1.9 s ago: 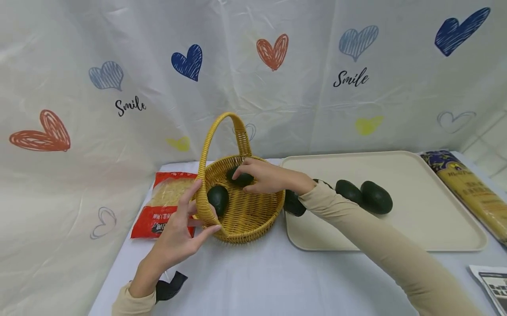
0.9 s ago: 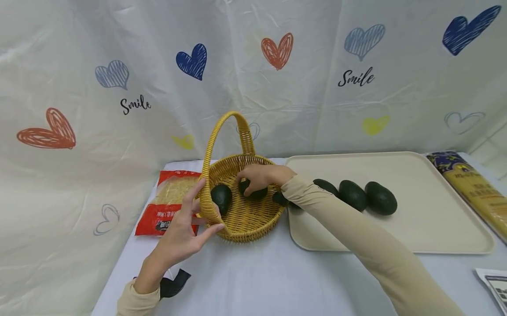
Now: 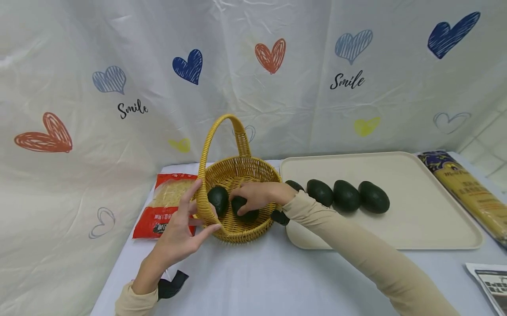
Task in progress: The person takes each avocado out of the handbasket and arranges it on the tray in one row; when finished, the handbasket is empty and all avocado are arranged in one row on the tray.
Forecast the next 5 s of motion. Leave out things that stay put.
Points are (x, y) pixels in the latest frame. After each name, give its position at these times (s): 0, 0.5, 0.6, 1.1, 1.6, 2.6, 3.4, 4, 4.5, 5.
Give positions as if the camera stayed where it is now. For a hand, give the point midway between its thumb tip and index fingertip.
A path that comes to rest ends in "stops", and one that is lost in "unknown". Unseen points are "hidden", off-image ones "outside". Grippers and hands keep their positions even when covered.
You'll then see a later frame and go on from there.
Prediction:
dark green avocado: (246, 207) (248, 209) (252, 207) (254, 208) (254, 208) (375, 176) (407, 194) (401, 193) stops
right hand: (239, 208) (244, 210) (247, 208) (249, 208) (247, 209) (377, 171) (406, 188) (401, 185) (404, 184) (411, 169)

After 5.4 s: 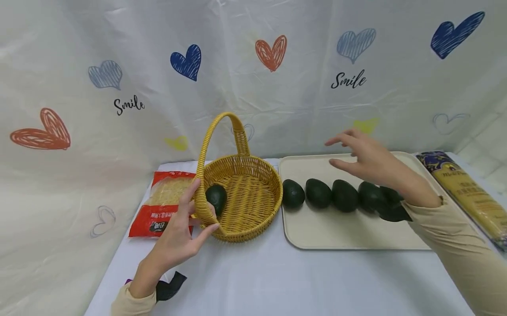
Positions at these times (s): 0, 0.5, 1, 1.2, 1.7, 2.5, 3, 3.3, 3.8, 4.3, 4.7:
dark green avocado: (215, 198) (215, 198) (218, 199) (217, 201) (218, 199) (226, 204) (238, 209) (247, 218) (245, 218) (250, 204) (315, 191)
right hand: (336, 156) (243, 191) (223, 206) (222, 206) (221, 203) (227, 205) (241, 209) (245, 216) (243, 225) (247, 210) (307, 192)

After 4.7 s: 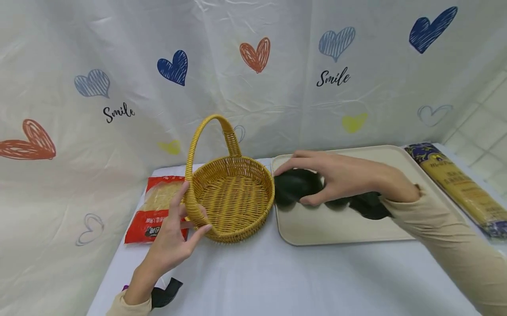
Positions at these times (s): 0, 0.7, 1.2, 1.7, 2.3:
dark green avocado: (298, 186) (429, 175) (418, 184) (415, 186) (414, 187)
right hand: (294, 189) (428, 169) (415, 176) stops

